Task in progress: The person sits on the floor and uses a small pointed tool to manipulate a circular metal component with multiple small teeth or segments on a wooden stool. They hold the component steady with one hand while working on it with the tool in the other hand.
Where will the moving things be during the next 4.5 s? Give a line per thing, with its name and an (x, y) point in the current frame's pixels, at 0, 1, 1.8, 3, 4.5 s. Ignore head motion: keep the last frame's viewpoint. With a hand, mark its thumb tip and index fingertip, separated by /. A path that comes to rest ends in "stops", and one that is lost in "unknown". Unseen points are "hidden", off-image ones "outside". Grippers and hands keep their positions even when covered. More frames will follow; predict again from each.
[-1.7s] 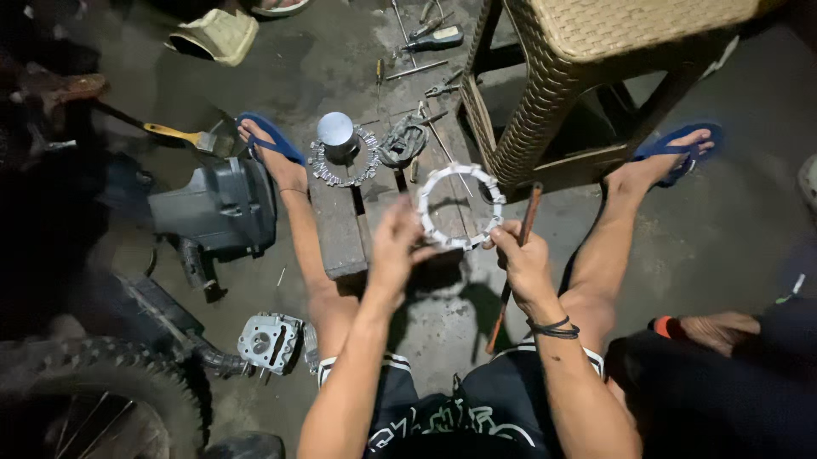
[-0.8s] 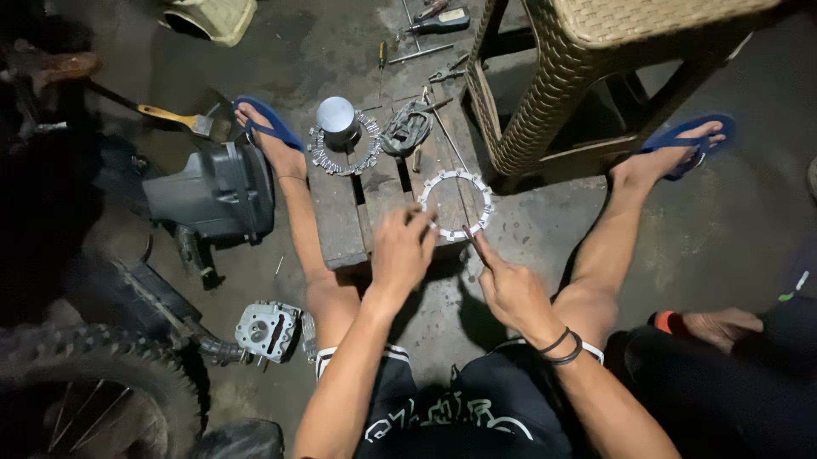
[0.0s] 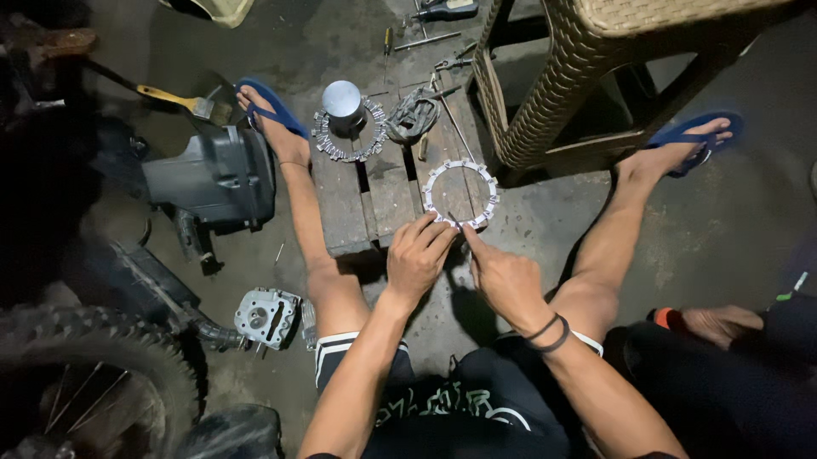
silver toothed clutch plate ring: (461, 195) (460, 197) (460, 197) (460, 196) (443, 202)
thin orange hacksaw blade: (467, 235) (493, 259) (516, 258) (504, 249) (490, 254)
left hand: (454, 234)/(456, 231) (455, 234)/(456, 232) (465, 235)/(454, 218) (423, 204)/(419, 189) (458, 237)/(461, 230)
right hand: (477, 257)/(466, 230) (510, 286)/(494, 255) (523, 264)/(517, 248) (510, 258)/(505, 240) (494, 264)/(487, 246)

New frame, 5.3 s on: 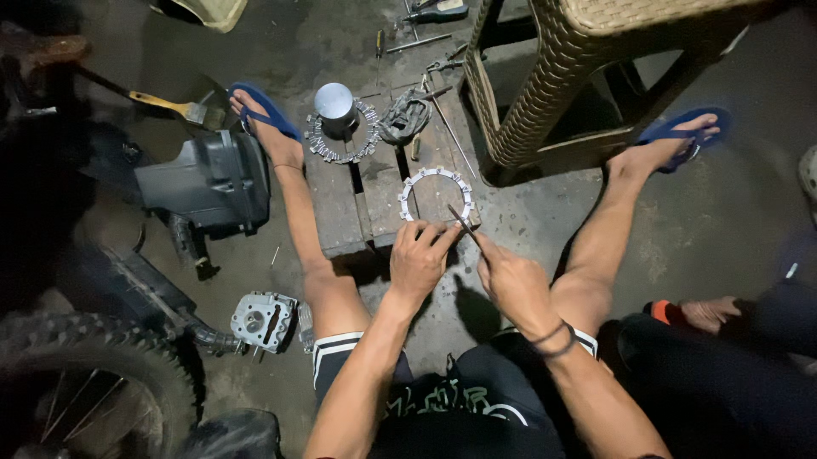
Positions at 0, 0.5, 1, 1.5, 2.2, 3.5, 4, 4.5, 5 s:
silver toothed clutch plate ring: (435, 201) (435, 202) (435, 202) (436, 201) (436, 201) (434, 200) (434, 203) (441, 219) (437, 214)
thin orange hacksaw blade: (474, 236) (471, 239) (467, 229) (467, 242) (467, 232) (502, 235) (512, 241) (507, 248) (507, 255)
left hand: (447, 236)/(457, 227) (447, 234)/(454, 229) (451, 234)/(454, 230) (452, 233)/(454, 232) (450, 232)/(447, 233) (448, 233)/(447, 234) (442, 236)/(444, 229) (428, 248)/(439, 244) (471, 253)/(441, 188)
right hand: (484, 257)/(475, 234) (479, 264)/(474, 239) (477, 255)/(473, 232) (475, 272)/(472, 244) (476, 264)/(476, 238) (507, 250)/(506, 231) (515, 246)/(511, 235) (478, 227)/(479, 229) (503, 226)/(481, 232)

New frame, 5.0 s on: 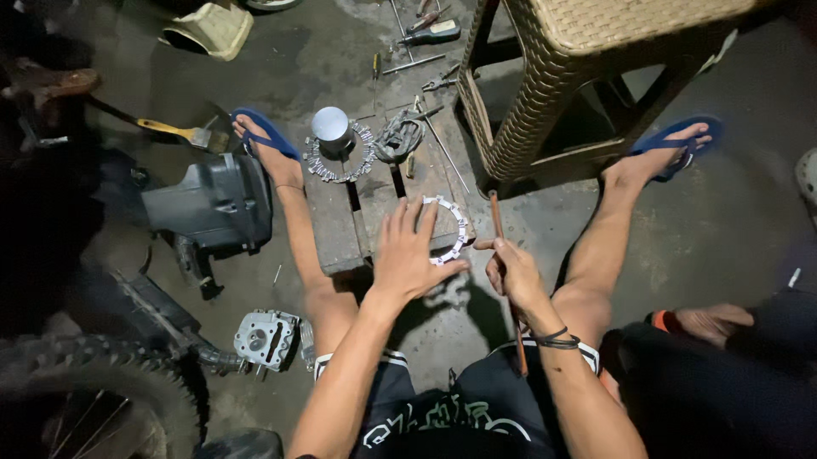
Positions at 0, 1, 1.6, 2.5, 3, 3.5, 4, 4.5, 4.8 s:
silver toothed clutch plate ring: (433, 229) (428, 234) (431, 228) (449, 224) (448, 225) (449, 225) (441, 220) stops
thin orange hacksaw blade: (504, 268) (490, 255) (477, 259) (489, 261) (478, 253) (483, 255) (481, 262) (474, 250) (472, 249)
left hand: (468, 267)/(436, 204) (462, 263)/(448, 212) (453, 261)/(455, 210) (468, 261)/(479, 212) (470, 260)/(480, 212) (469, 260)/(480, 212) (464, 255)/(474, 209) stops
right hand: (499, 240)/(477, 245) (496, 265)/(482, 246) (488, 273)/(477, 262) (500, 279)/(494, 264) (489, 275)/(478, 258) (499, 280)/(485, 257) (494, 280)/(481, 258) (486, 270)/(477, 255) (487, 269)/(478, 256)

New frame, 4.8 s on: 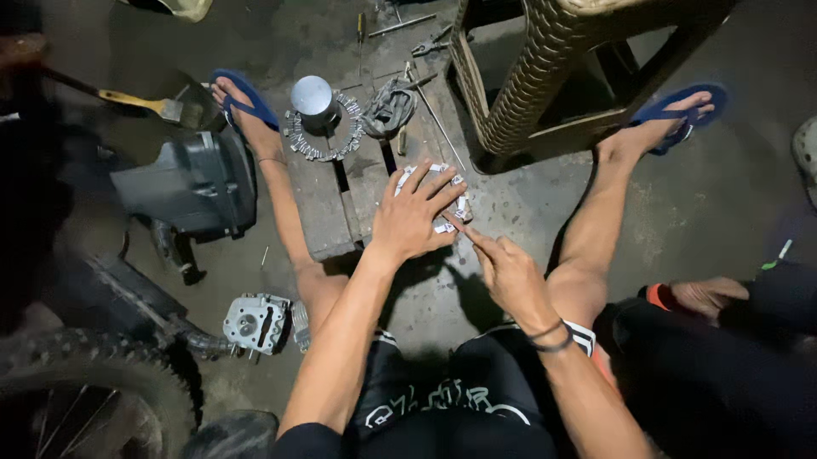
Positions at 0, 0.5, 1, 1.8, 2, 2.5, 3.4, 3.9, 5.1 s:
thin orange hacksaw blade: (462, 229) (461, 225) (463, 227) (464, 228) (465, 231) (457, 225) (463, 228) (460, 226) (477, 220)
right hand: (478, 250)/(468, 237) (473, 243)/(465, 231) (475, 245)/(472, 234) (473, 244)/(469, 235) (479, 254)/(470, 237) (466, 240)/(457, 225) (477, 251)/(465, 232) (469, 246)/(457, 226) (490, 240)/(478, 218)

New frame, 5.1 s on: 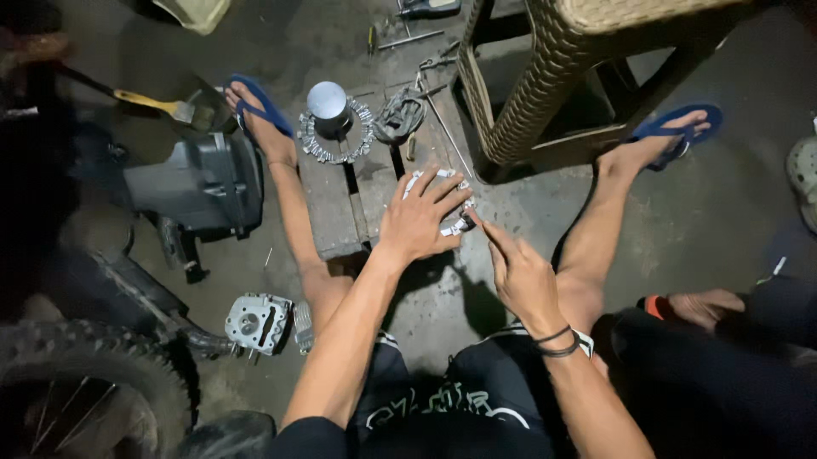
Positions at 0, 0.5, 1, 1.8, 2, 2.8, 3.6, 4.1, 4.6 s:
thin orange hacksaw blade: (483, 226) (485, 237) (469, 238) (467, 236) (465, 234) (465, 235) (463, 231) (461, 230) (472, 240)
right hand: (494, 245)/(483, 224) (483, 251)/(483, 228) (474, 253)/(466, 234) (474, 250)/(465, 234) (469, 248)/(462, 229) (470, 253)/(464, 231) (469, 248)/(464, 226) (467, 244)/(461, 225) (473, 253)/(466, 236)

